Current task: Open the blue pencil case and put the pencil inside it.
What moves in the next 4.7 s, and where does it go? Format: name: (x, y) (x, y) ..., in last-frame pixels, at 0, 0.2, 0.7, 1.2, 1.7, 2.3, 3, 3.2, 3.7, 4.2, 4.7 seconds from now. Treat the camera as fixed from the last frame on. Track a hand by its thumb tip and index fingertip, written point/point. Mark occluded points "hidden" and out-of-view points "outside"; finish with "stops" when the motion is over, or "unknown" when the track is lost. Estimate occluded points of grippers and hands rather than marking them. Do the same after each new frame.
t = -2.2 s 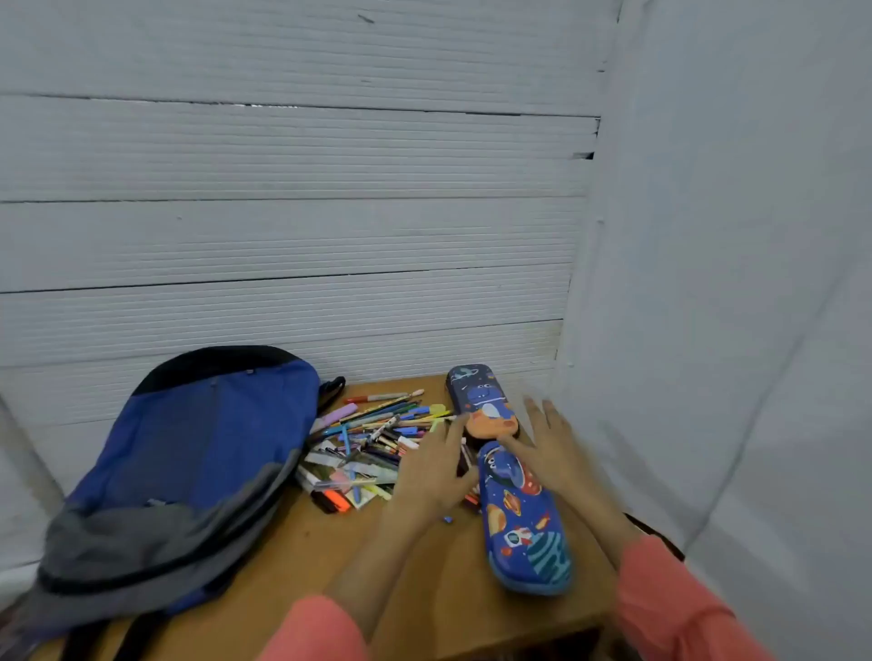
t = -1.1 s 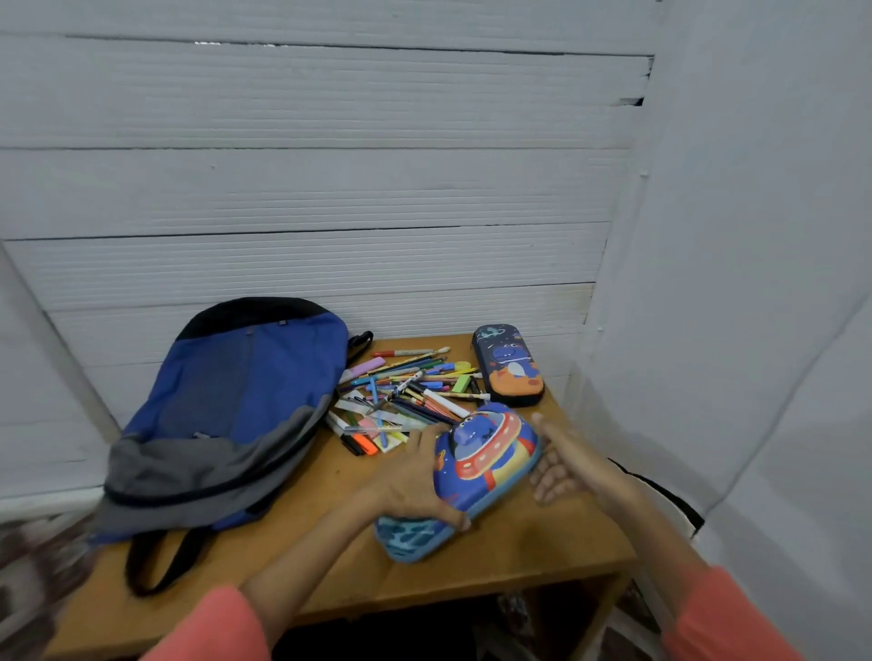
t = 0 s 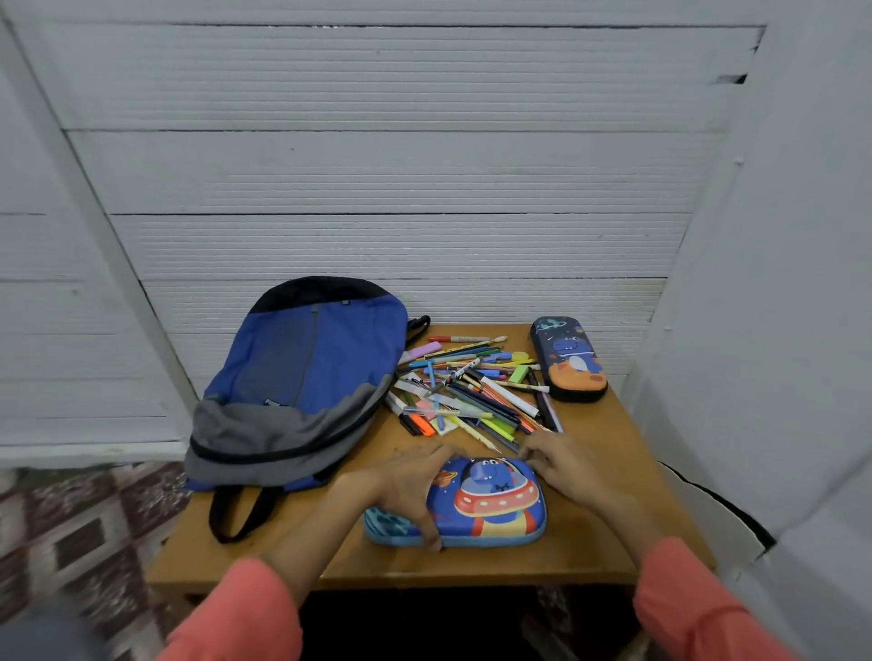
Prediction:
blue space-themed pencil case: (455, 503) (455, 504) (454, 506) (450, 505) (449, 501) (449, 503) (446, 500) (447, 502) (451, 499) (428, 516) (459, 528)
left hand: (447, 535)/(471, 455) (446, 533)/(471, 455) (449, 538)/(472, 457) (444, 566)/(432, 557) (477, 561)/(458, 558) (379, 551)/(376, 551) (384, 450)/(373, 452) (386, 449)/(381, 448) (451, 489)/(462, 438) (385, 465)/(400, 479) (397, 501)/(368, 469)
right hand: (529, 463)/(522, 461) (547, 479)/(541, 480) (489, 568)/(495, 569) (494, 545)/(476, 450) (474, 549)/(468, 460) (477, 547)/(467, 461) (479, 544)/(467, 464) (477, 547)/(465, 463) (485, 474)/(483, 422) (515, 490)/(513, 469) (523, 457)/(508, 432)

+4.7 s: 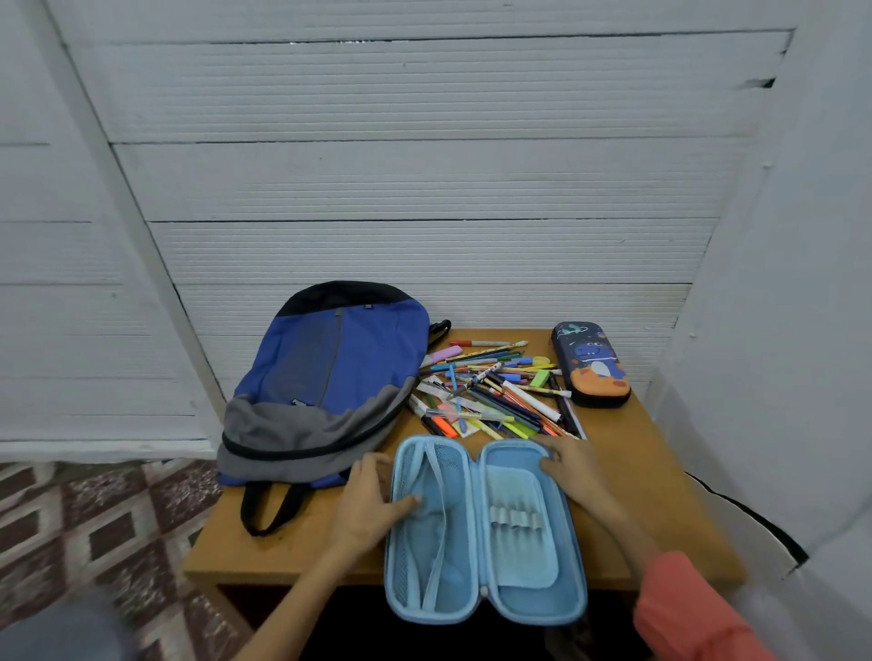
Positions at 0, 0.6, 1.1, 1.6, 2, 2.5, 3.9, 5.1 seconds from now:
dark gray pencil: hidden (512, 411) (491, 407) (421, 503) (413, 517) (416, 519) hidden hidden
light blue pencil: hidden hidden (456, 399) (456, 399) (456, 399) (456, 399) (428, 499) (419, 520)
left hand: (421, 500)/(393, 468) (395, 491)/(387, 495) (406, 477)/(401, 485) (402, 481)/(399, 490) (399, 479)/(396, 490) (412, 470)/(401, 485) (401, 478)/(399, 490) (403, 474)/(401, 485)
right hand: (545, 461)/(530, 436) (535, 431)/(536, 435) (519, 365)/(519, 362) (425, 460)/(427, 462) (417, 493)/(412, 482) (419, 484)/(416, 477) (433, 440)/(435, 440) (453, 406)/(441, 408)

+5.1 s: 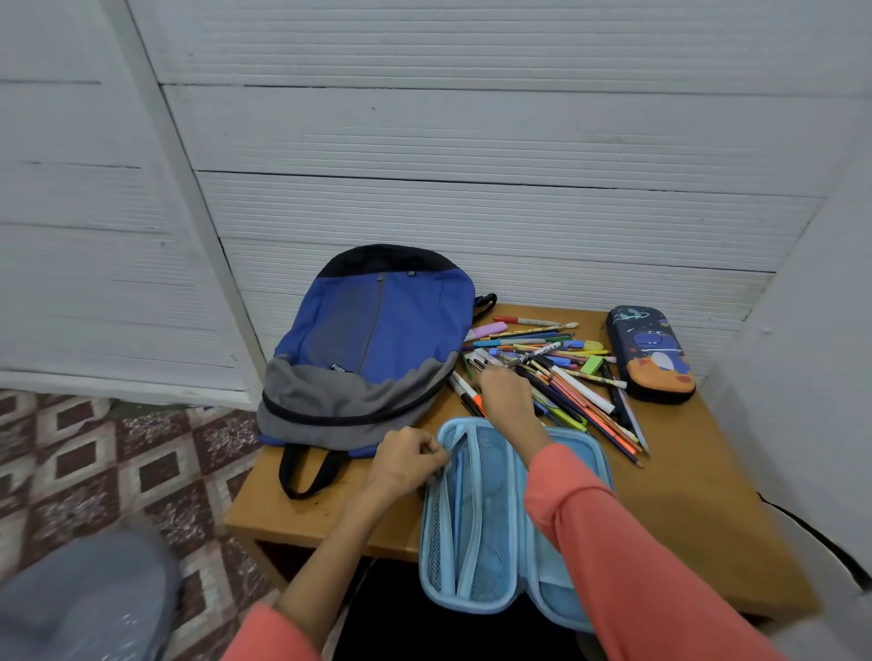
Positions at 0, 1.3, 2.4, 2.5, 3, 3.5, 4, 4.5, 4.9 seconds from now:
green pencil: hidden (486, 393) (453, 494) stops
dark purple pencil: hidden hidden hidden hidden hidden (592, 417) (593, 398) (523, 425) (462, 514)
right hand: (498, 386)/(485, 387) (520, 341)/(522, 334) (461, 470)/(457, 464) (462, 470)/(455, 468) (518, 421)/(514, 420) (612, 454)/(622, 449) (613, 413)/(618, 410) (551, 390)/(547, 373) (464, 469)/(473, 436)

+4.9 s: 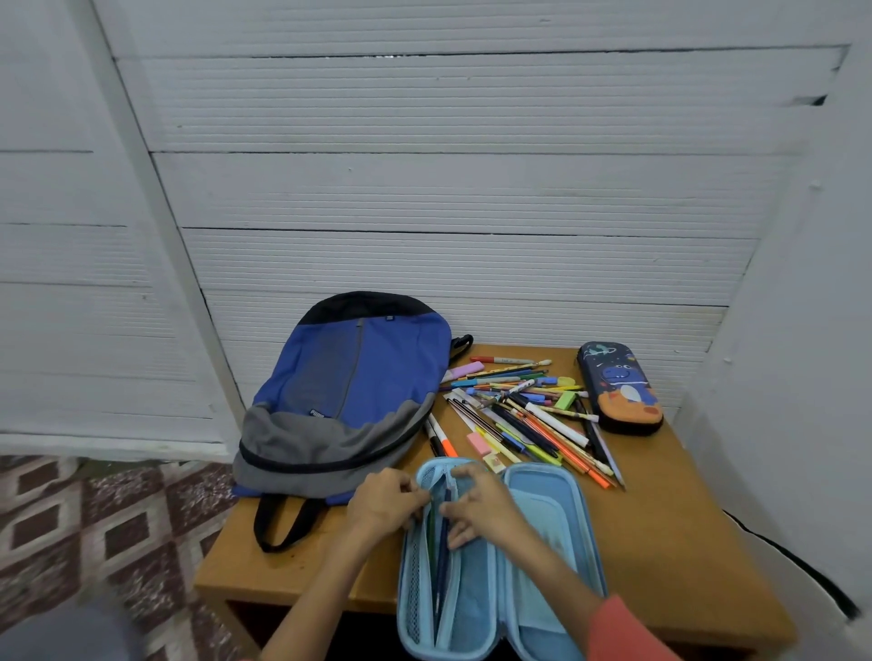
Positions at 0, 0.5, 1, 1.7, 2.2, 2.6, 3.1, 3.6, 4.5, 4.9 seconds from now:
orange pencil: hidden (570, 449) (569, 449) (568, 450) (564, 399) (491, 464) (440, 526) (435, 548) (434, 557) (434, 557)
right hand: (442, 510)/(451, 476) (438, 537)/(439, 509) (527, 447)/(521, 443) (598, 478)/(595, 475) (599, 387)/(600, 384) (513, 428)/(518, 410) (443, 499)/(446, 474) (436, 512)/(442, 502) (581, 450)/(575, 447) (598, 461)/(591, 454)

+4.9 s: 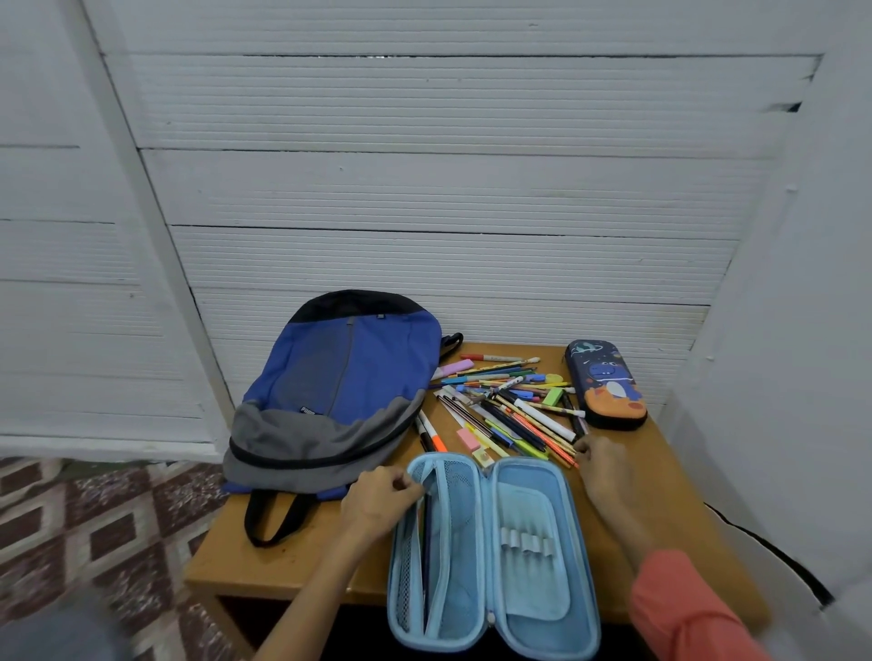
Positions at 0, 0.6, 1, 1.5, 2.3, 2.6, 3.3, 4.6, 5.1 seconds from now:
tan wooden pencil: (549, 438) (547, 407) (499, 412) (427, 530) (424, 545) (424, 544) (421, 542) (421, 542) hidden
golden yellow pencil: hidden hidden hidden hidden hidden (545, 443) (545, 445) (430, 529) (423, 541)
right hand: (584, 455)/(578, 449) (572, 407)/(571, 406) (535, 372)/(533, 365) (435, 481)/(433, 478) (433, 509)/(428, 497) (430, 508)/(426, 504) (563, 467)/(564, 463) (437, 485)/(440, 473) (436, 513)/(432, 489)

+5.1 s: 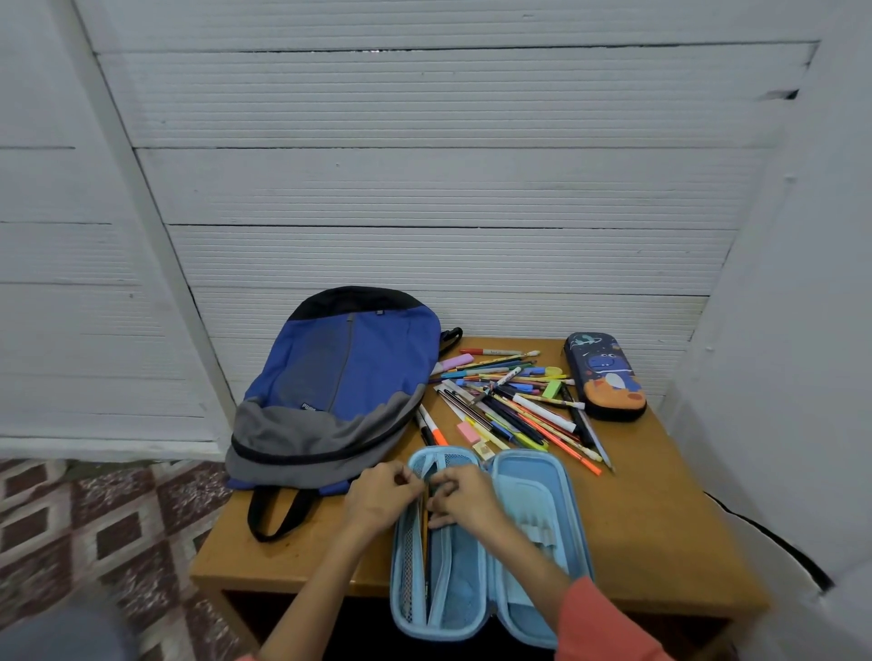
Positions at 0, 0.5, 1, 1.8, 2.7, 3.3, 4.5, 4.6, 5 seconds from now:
pale yellow patterned pencil: (561, 433) (561, 433) (557, 431) (484, 432) (433, 527) (432, 530) stops
left hand: (419, 478)/(414, 490) (420, 480)/(414, 490) (419, 478)/(413, 489) (419, 479)/(412, 490) (420, 477)/(414, 489) (418, 473)/(412, 487) (427, 501)/(418, 491) stops
right hand: (437, 506)/(433, 482) (550, 419)/(542, 413) (587, 450)/(582, 444) (531, 369)/(528, 366) (450, 462)/(436, 458) (429, 468)/(431, 459) (438, 472)/(442, 455) (435, 473)/(440, 456) (434, 466)/(440, 456)

